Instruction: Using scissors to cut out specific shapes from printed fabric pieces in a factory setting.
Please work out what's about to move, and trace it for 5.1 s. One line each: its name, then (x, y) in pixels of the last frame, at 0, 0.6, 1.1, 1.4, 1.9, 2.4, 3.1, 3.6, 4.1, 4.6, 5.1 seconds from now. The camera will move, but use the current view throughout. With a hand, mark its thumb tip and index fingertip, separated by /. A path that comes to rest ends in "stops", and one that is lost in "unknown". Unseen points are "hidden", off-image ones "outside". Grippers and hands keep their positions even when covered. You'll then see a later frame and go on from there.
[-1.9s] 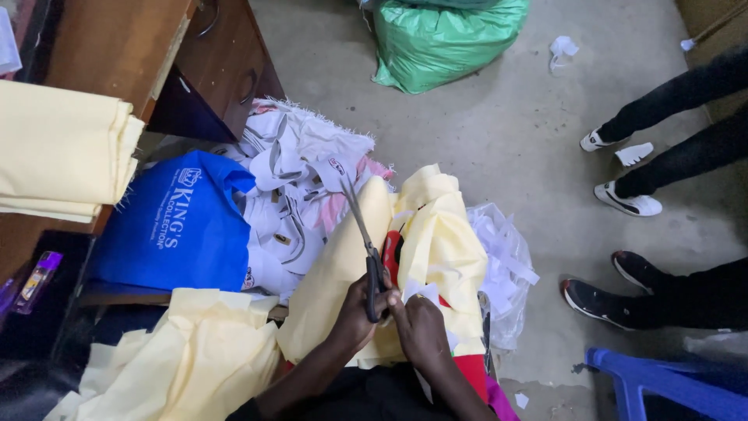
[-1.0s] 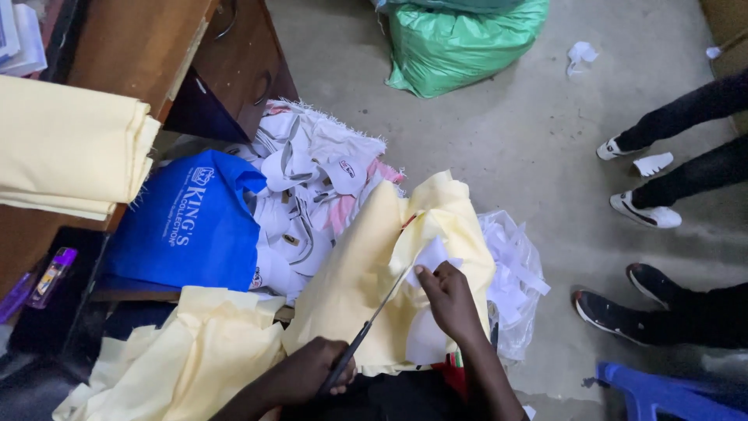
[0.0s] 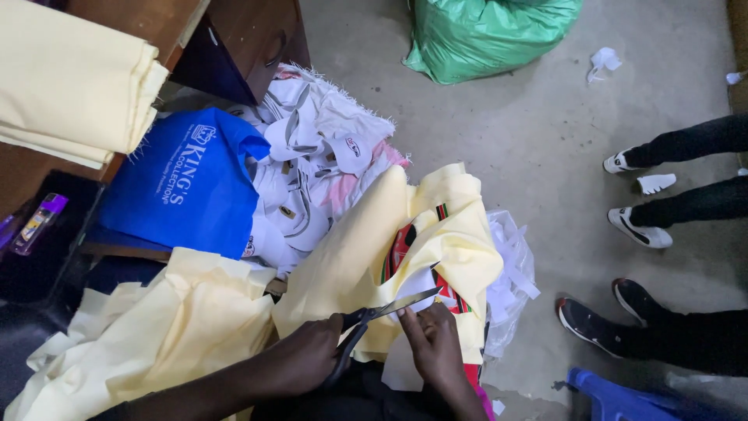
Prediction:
black-handled scissors: (369, 313) (359, 316) (349, 229) (352, 212) (348, 228) (337, 221) (341, 230) (320, 237) (295, 319) (287, 317) (318, 281)
pale yellow embroidered fabric piece: (435, 267) (405, 259) (410, 249) (422, 246) (414, 246) (410, 250) (411, 246) (403, 251) (395, 255) stops
white backing strip: (409, 322) (402, 312) (394, 290) (414, 289) (402, 294) (412, 303) (394, 305) (371, 297) (358, 296) (362, 293) (358, 303)
left hand: (347, 352)/(347, 341) (334, 353)/(324, 348) (376, 276)/(352, 239) (383, 255)/(351, 260) (380, 266)/(364, 259) (364, 251)/(344, 247) (370, 268)/(368, 254) (319, 278)/(309, 279) (274, 368)/(261, 365) (248, 369)/(236, 377) (295, 331)/(281, 329)
right hand: (404, 307)/(434, 338) (401, 311)/(416, 333) (407, 282)/(399, 280) (434, 283)/(429, 281) (425, 268)/(418, 251) (404, 256)/(403, 268) (366, 265)/(361, 271) (365, 249)/(365, 257) (350, 247)/(351, 254) (353, 247)/(352, 248) (347, 255)/(344, 255)

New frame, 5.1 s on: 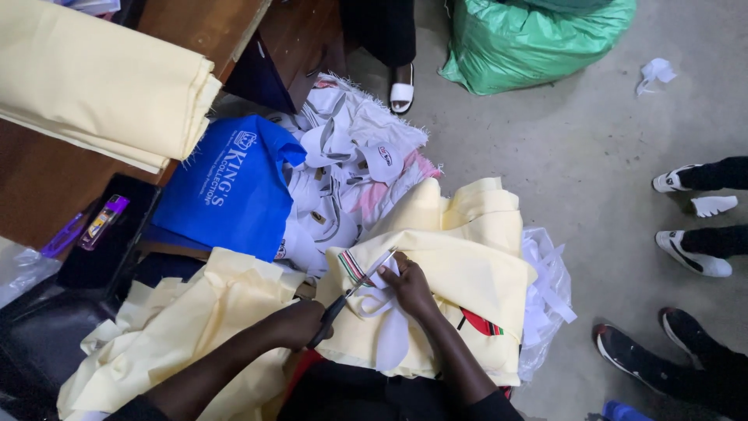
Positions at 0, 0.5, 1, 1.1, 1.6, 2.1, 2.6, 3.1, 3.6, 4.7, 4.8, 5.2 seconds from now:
black-handled scissors: (349, 291) (355, 286) (393, 227) (403, 220) (310, 257) (246, 226) (346, 243) (443, 253) (443, 260) (444, 243) (455, 246) (433, 222)
pale yellow embroidered fabric piece: (427, 267) (424, 264) (434, 253) (443, 252) (405, 260) (233, 300) stops
white backing strip: (388, 316) (390, 320) (430, 330) (452, 344) (532, 366) hidden hidden hidden hidden hidden hidden hidden
stack of pale yellow embroidered fabric: (442, 216) (442, 216) (442, 216) (442, 216) (442, 216) (442, 216) (442, 216) (442, 216) (449, 279) (462, 286) (472, 287) (460, 278)
left hand: (325, 339)/(312, 337) (336, 326)/(324, 333) (386, 262)/(366, 230) (403, 255)/(381, 220) (295, 282)/(294, 270) (429, 178)/(433, 201) (350, 275)/(339, 272) (444, 297)/(433, 297) (442, 309)/(430, 307) (446, 315)/(471, 298) (458, 315)/(477, 302) (443, 269)/(436, 264)
right hand: (379, 267)/(376, 267) (374, 271)/(370, 272) (432, 274)/(424, 265) (462, 285)/(451, 289) (563, 312)/(546, 316) (583, 300)/(574, 303) (481, 294)/(488, 278) (535, 305)/(548, 268) (518, 283)/(524, 298) (478, 292)/(447, 293) (473, 283)/(455, 297) (525, 293)/(535, 290)

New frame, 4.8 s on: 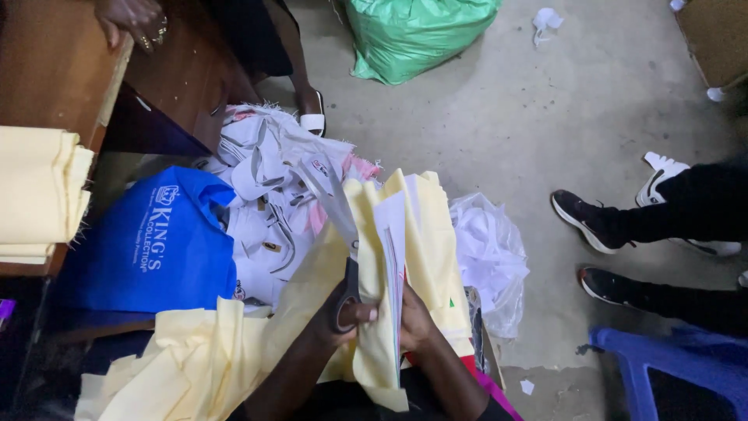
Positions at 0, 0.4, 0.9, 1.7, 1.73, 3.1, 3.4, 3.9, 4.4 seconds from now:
black-handled scissors: (354, 246) (343, 226) (413, 213) (338, 218) (334, 213) (327, 239) (315, 229) (324, 224) (334, 230)
stack of pale yellow embroidered fabric: (386, 278) (385, 272) (379, 273) (367, 263) (368, 261) (380, 300) (376, 299) stops
left hand: (373, 311)/(390, 292) (365, 268)/(358, 265) (415, 258)/(411, 249) (359, 257)/(352, 253) (358, 254)/(350, 251) (328, 273)/(315, 268) (321, 262)/(314, 260) (317, 253)/(312, 247) (320, 265)/(310, 255)
right hand: (389, 274)/(374, 293) (450, 265)/(463, 259) (448, 265)/(455, 269) (372, 292)/(362, 278) (391, 281)/(381, 267) (361, 291)/(378, 282) (368, 282)/(374, 268) (325, 294)/(329, 266) (323, 290)/(326, 271)

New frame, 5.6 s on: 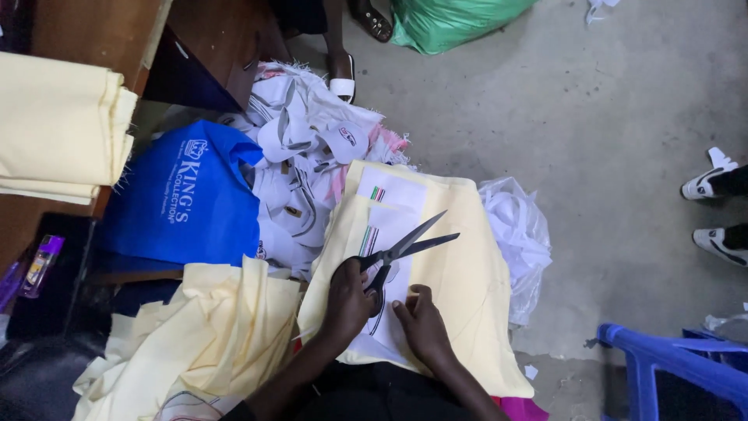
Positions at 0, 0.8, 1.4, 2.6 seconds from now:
black-handled scissors: (389, 255) (402, 270) (373, 255) (419, 191)
torn white backing piece: (399, 292) (417, 327) (600, 307) (531, 206)
left hand: (368, 294)/(364, 268) (379, 299)/(372, 270) (361, 289)/(356, 270) (446, 223)/(433, 213)
right hand: (396, 300)/(404, 300) (420, 302)/(414, 301) (602, 276)/(600, 277) (536, 212)/(528, 212)

